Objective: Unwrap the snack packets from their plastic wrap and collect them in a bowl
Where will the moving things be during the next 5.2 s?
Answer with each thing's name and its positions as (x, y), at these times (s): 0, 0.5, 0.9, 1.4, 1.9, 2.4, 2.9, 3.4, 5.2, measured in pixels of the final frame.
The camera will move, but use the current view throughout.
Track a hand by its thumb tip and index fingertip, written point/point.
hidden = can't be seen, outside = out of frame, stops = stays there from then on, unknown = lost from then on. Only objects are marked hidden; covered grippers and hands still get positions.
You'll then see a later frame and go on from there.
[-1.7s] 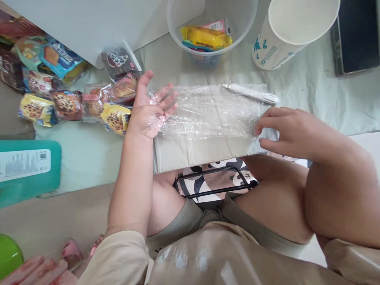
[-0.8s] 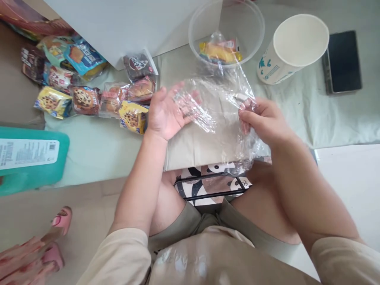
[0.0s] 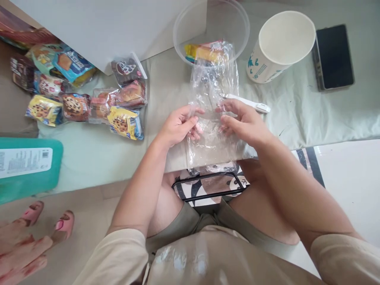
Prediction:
clear plastic wrap: (212, 111) (213, 118) (212, 137) (209, 131) (214, 112) (218, 116) (213, 120) (217, 109) hidden
left hand: (203, 118)/(205, 112) (197, 114)/(195, 119) (195, 120)/(199, 119) (197, 123)/(194, 114) (205, 117)/(205, 115) (199, 116)/(199, 113) (197, 122)/(193, 114) (198, 111)/(193, 105) (200, 110)/(198, 109)
right hand: (218, 120)/(217, 111) (223, 114)/(221, 110) (221, 125)/(222, 124) (226, 119)/(227, 103) (220, 114)/(227, 108) (225, 112)/(228, 109) (227, 113)/(236, 114) (220, 119)/(231, 123) (256, 56)/(253, 54)

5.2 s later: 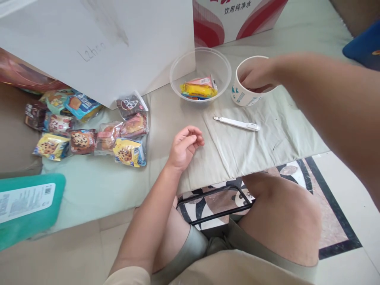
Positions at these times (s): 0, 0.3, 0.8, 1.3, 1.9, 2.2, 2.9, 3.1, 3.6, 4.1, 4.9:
clear plastic wrap: (129, 153) (129, 153) (129, 153) (202, 143) (194, 134) (192, 130) (180, 128) (176, 127) (193, 137) (197, 139) (203, 151)
yellow and blue snack packet bundle: (129, 153) (129, 153) (129, 152) (203, 143) (194, 134) (192, 130) (180, 127) (176, 127) (193, 138) (196, 139) (201, 150)
white utility knife: (237, 123) (237, 123) (237, 123) (237, 123) (234, 124) (232, 130) (207, 154) (219, 141) (238, 132) stops
left hand: (199, 138)/(197, 135) (189, 137)/(189, 139) (133, 176)/(144, 183) (174, 166)/(176, 167) (186, 138)/(177, 126) (191, 142)/(178, 126) (178, 142)/(161, 126) (174, 139)/(160, 128) (192, 147)/(183, 140) (197, 153)/(187, 145) (200, 163)/(196, 136)
right hand: (240, 86)/(238, 85) (247, 68)/(242, 79) (124, 162)/(124, 138) (194, 157)/(204, 133) (234, 127)/(236, 123) (228, 134)/(228, 136) (206, 154)/(208, 164) (219, 145)/(220, 151) (213, 145)/(215, 130) (210, 144)/(210, 147) (212, 142)/(206, 135)

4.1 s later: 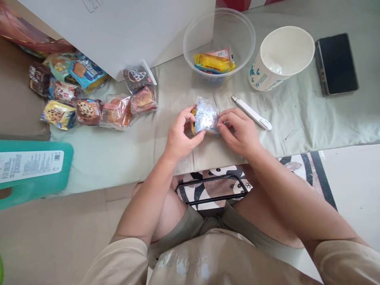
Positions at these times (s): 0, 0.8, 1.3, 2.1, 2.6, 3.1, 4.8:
clear plastic wrap: (205, 118) (212, 132) (210, 133) (204, 115) (190, 114) (185, 116) (199, 125)
yellow and blue snack packet bundle: (204, 119) (210, 131) (207, 132) (210, 129) (209, 131) (210, 130) (213, 128)
left hand: (203, 133)/(195, 124) (206, 144)/(205, 114) (202, 142)/(203, 112) (201, 117)/(199, 120) (183, 110)/(180, 116) (167, 106)/(167, 123) unknown
right hand: (220, 124)/(219, 128) (221, 122)/(216, 115) (222, 122)/(223, 126) (209, 138)/(208, 120) (218, 128)/(215, 121) (212, 127)/(215, 129) (252, 116)/(252, 112)

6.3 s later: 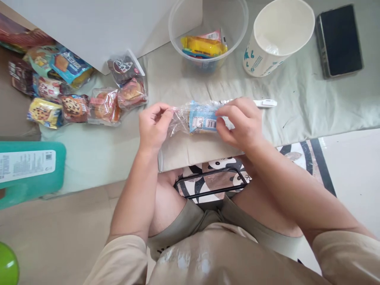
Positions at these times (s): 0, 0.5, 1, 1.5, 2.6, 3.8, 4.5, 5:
clear plastic wrap: (195, 118) (193, 121) (195, 115) (196, 111) (197, 120) (198, 127) (199, 130) (195, 122)
yellow and blue snack packet bundle: (204, 119) (204, 119) (204, 119) (204, 119) (204, 119) (204, 119) (200, 127) (214, 113)
left hand: (172, 110)/(174, 115) (162, 97)/(162, 107) (163, 100)/(160, 99) (167, 108)/(156, 96) (166, 143)/(165, 143) (159, 107)/(150, 102) (178, 133)/(191, 114) (189, 134)/(190, 117)
right hand: (220, 115)/(216, 112) (256, 93)/(244, 88) (224, 125)/(209, 101) (228, 125)/(218, 103) (223, 159)/(214, 161) (181, 176)/(182, 176) (200, 142)/(192, 129) (212, 124)/(204, 113)

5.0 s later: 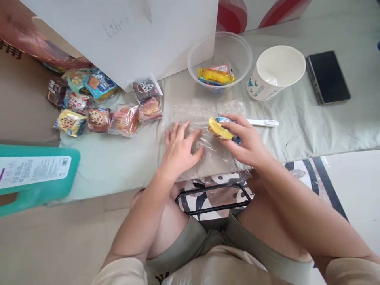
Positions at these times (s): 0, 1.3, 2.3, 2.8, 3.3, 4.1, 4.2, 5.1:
clear plastic wrap: (205, 136) (211, 148) (210, 137) (209, 136) (214, 135) (213, 127) stops
yellow and blue snack packet bundle: (224, 129) (204, 65) (212, 61) stops
left hand: (199, 147)/(200, 131) (199, 149)/(201, 133) (176, 137)/(175, 119) (169, 131)/(166, 118) (174, 135)/(174, 125) (223, 155)/(223, 164) (220, 152)/(222, 163) (228, 157)/(222, 163)
right hand: (222, 139)/(215, 128) (213, 64)/(203, 55) (272, 92)/(273, 95) (266, 113)/(281, 85) (233, 150)/(222, 141) (242, 148)/(228, 145) (243, 149)/(227, 144) (243, 157)/(245, 157)

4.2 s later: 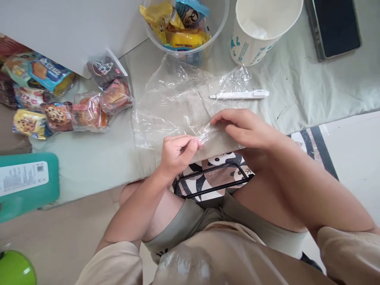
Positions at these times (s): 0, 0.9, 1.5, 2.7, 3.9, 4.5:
clear plastic wrap: (189, 107) (187, 108) (186, 115) (211, 119) (216, 111) (200, 102)
left hand: (198, 138)/(203, 150) (207, 142)/(204, 149) (204, 146)/(202, 154) (177, 166)/(177, 140) (184, 170)/(185, 135) (141, 124)/(151, 140)
right hand: (225, 131)/(209, 127) (223, 141)/(225, 140) (218, 147)/(229, 145) (251, 117)/(267, 130) (256, 88)/(271, 102) (237, 103)/(243, 108)

